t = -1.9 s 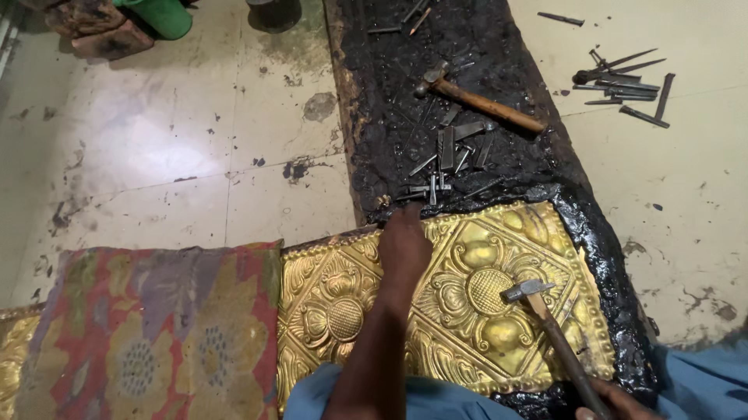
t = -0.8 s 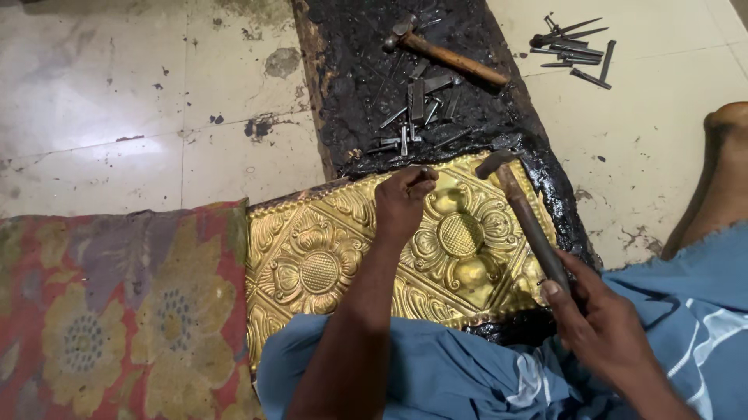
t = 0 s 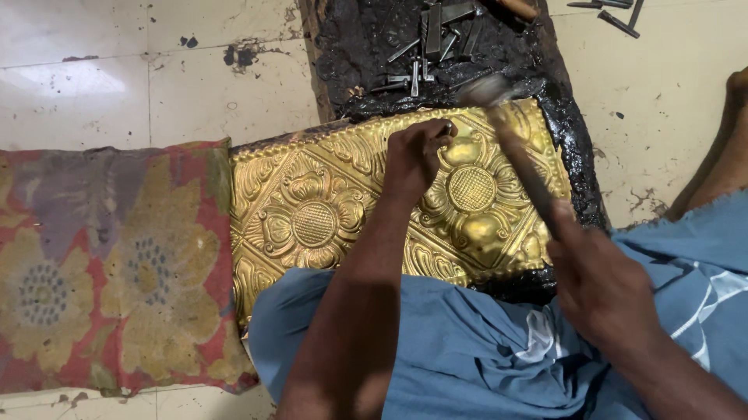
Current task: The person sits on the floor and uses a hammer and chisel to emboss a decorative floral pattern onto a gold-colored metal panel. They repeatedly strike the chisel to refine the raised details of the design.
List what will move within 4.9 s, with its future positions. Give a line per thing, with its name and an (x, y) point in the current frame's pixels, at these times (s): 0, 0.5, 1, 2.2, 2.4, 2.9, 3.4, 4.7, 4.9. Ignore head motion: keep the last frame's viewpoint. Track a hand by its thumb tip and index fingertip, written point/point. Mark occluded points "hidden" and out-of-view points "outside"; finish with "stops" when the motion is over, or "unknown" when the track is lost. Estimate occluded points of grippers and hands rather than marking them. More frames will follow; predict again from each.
wooden-handled hammer with dark grip: (525, 169) (505, 175) (596, 172) (516, 160) (626, 145) (512, 160) (627, 138) (568, 157) (513, 173)
small steel chisel: (445, 133) (441, 135) (428, 119) (439, 128) (438, 135) (440, 127) (435, 126) (438, 136) (440, 138)
left hand: (444, 137)/(450, 126) (435, 135)/(450, 119) (436, 128)/(439, 113) (434, 127)/(440, 116) (431, 137)/(440, 141) (441, 122)/(444, 122) (431, 135)/(433, 145) (427, 140)/(445, 137) (435, 134)/(445, 134)
right hand: (545, 242)/(557, 191) (546, 252)/(546, 195) (601, 253)/(622, 200) (546, 238)/(552, 185) (603, 236)/(644, 186) (547, 240)/(552, 190) (609, 240)/(638, 188) (580, 246)/(602, 201) (547, 252)/(558, 199)

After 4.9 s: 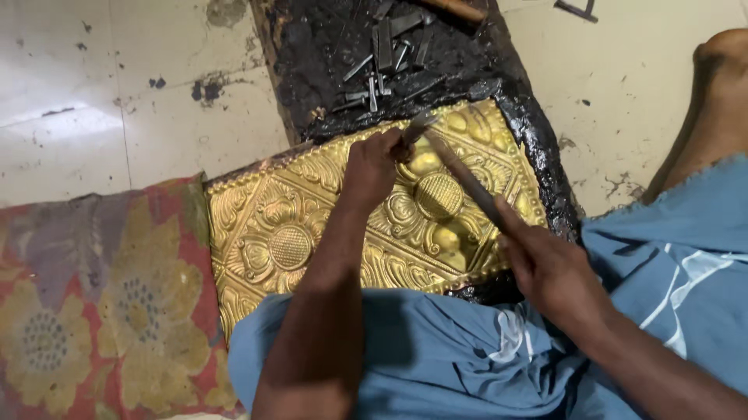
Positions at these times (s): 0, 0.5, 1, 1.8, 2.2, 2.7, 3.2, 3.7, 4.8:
wooden-handled hammer with dark grip: (466, 180) (540, 134) (470, 177) (535, 157) (558, 162) (555, 164) (489, 169) (492, 157) (536, 145)
small steel chisel: (404, 147) (403, 150) (406, 147) (407, 156) (407, 153) (371, 138) (405, 140) (403, 145) (398, 142)
left hand: (400, 144)/(409, 143) (393, 155)/(406, 159) (406, 146)/(411, 152) (398, 155)/(403, 144) (411, 157)/(410, 169) (391, 139)/(387, 137) (400, 139)/(411, 132) (398, 144)/(407, 147) (403, 149)/(403, 150)
right hand: (508, 255)/(509, 203) (556, 244)/(570, 199) (509, 250)/(510, 199) (546, 237)/(565, 196) (554, 245)/(581, 202) (558, 237)/(570, 193) (525, 243)/(533, 191) (514, 225)/(522, 182) (538, 213)/(550, 170)

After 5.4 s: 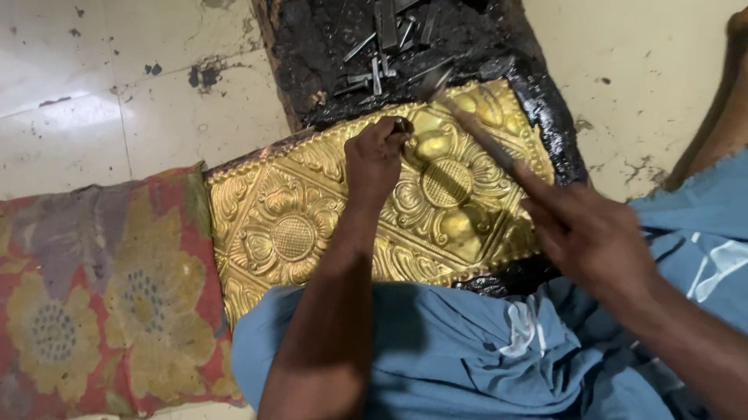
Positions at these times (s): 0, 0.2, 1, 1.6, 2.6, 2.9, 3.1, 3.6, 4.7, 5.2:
wooden-handled hammer with dark grip: (489, 144) (522, 135) (501, 151) (497, 156) (555, 123) (632, 123) (507, 137) (613, 117) (488, 158) (540, 141)
small steel chisel: (401, 128) (400, 123) (401, 113) (407, 119) (403, 118) (406, 122) (409, 117) (406, 125) (406, 131) (408, 138)
left hand: (410, 124)/(405, 121) (409, 123)/(406, 120) (399, 118)/(408, 118) (409, 112)/(407, 124) (398, 120)/(404, 128) (399, 127)/(408, 140) (410, 113)/(415, 113) (414, 129)/(407, 138) (413, 129)/(412, 129) (408, 142)/(418, 138)
right hand: (535, 222)/(527, 173) (542, 207)/(545, 165) (533, 229)/(547, 183) (522, 223)/(521, 173) (548, 202)/(570, 156) (587, 205)/(649, 153) (526, 209)/(533, 156) (576, 207)/(623, 153) (537, 234)/(528, 176) (559, 221)/(577, 176)

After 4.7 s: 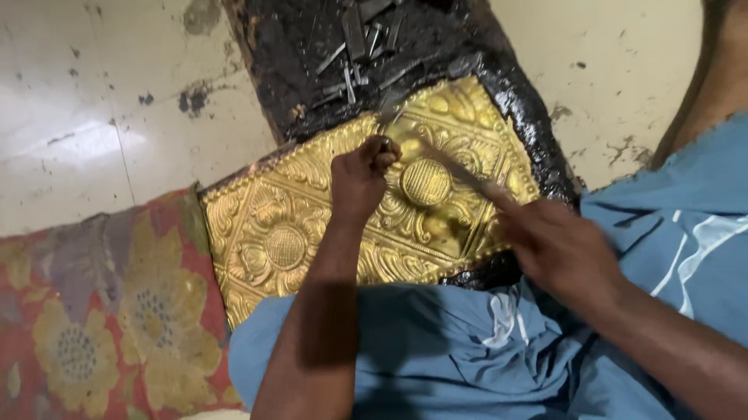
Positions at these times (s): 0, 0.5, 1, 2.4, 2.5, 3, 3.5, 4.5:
wooden-handled hammer with dark grip: (458, 173) (506, 153) (477, 187) (479, 187) (500, 165) (493, 190) (567, 167) (490, 177)
small steel chisel: (386, 148) (389, 154) (392, 159) (402, 162) (400, 162) (405, 168) (372, 127) (382, 140)
left hand: (392, 146)/(391, 145) (389, 158)/(399, 153) (399, 159)/(398, 156) (397, 155)/(406, 152) (398, 160)/(403, 157) (407, 156)/(410, 148) (377, 139)/(382, 138) (385, 141)/(381, 134)
right hand: (514, 243)/(496, 188) (533, 229)/(542, 186) (518, 247)/(513, 199) (524, 250)/(520, 199) (536, 239)/(541, 196) (534, 250)/(528, 209) (574, 226)/(597, 177) (507, 239)/(515, 184)

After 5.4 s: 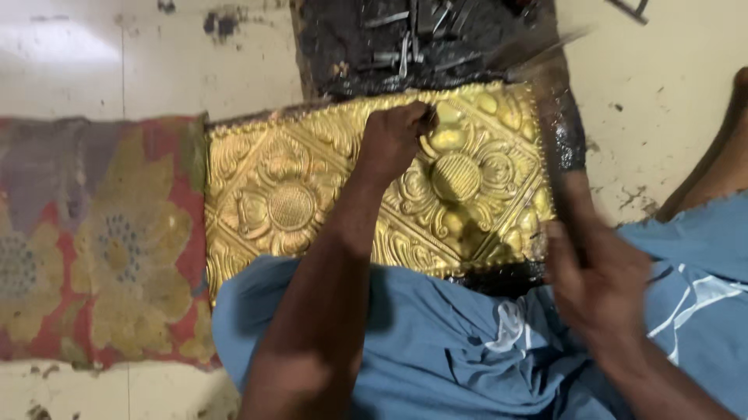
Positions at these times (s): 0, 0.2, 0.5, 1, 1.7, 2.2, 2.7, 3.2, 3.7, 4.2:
wooden-handled hammer with dark grip: (563, 152) (499, 181) (575, 149) (528, 154) (550, 150) (520, 180) (547, 165) (519, 187) (580, 169) (525, 178)
small steel chisel: (427, 117) (424, 118) (430, 119) (426, 120) (423, 133) (426, 129) (423, 139) (431, 141) stops
left hand: (424, 117)/(433, 117) (418, 117)/(433, 115) (433, 109)/(431, 128) (435, 112)/(435, 122) (425, 133)/(430, 138) (439, 128)/(436, 131) (428, 139)/(426, 145) (432, 133)/(439, 128) (433, 148)/(441, 136) (444, 140)/(441, 135)
right hand: (549, 228)/(569, 181) (544, 233)/(560, 182) (564, 232)/(605, 182) (544, 235)/(562, 191) (548, 235)/(566, 187) (548, 245)/(568, 191) (555, 246)/(571, 200) (556, 249)/(573, 202) (565, 258)/(595, 224) (550, 246)/(561, 203)

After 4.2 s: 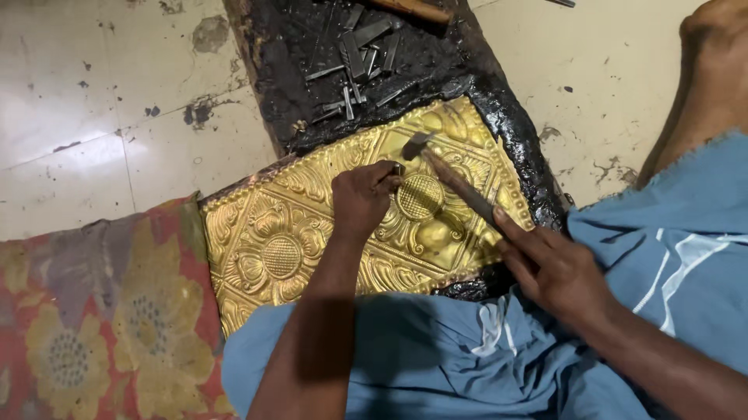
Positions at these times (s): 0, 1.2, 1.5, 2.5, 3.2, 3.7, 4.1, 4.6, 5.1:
wooden-handled hammer with dark grip: (467, 194) (564, 209) (527, 184) (442, 191) (458, 189) (481, 197) (443, 193) (492, 191) (459, 199)
small steel chisel: (395, 171) (332, 158) (374, 162) (386, 165) (386, 174) (385, 171) (383, 171) (392, 171) (389, 186)
left hand: (401, 169)/(399, 166) (350, 157)/(348, 149) (380, 163)/(382, 159) (386, 159)/(389, 162) (388, 167)/(394, 162) (384, 176)/(390, 170) (389, 165)/(390, 162) (391, 182)/(397, 181) (390, 177)/(399, 174)
right hand: (508, 253)/(501, 211) (524, 239)/(523, 223) (523, 251)/(538, 223) (476, 251)/(472, 195) (487, 238)/(483, 191) (494, 251)/(493, 204) (496, 252)/(485, 200) (504, 248)/(511, 209) (506, 258)/(502, 210)

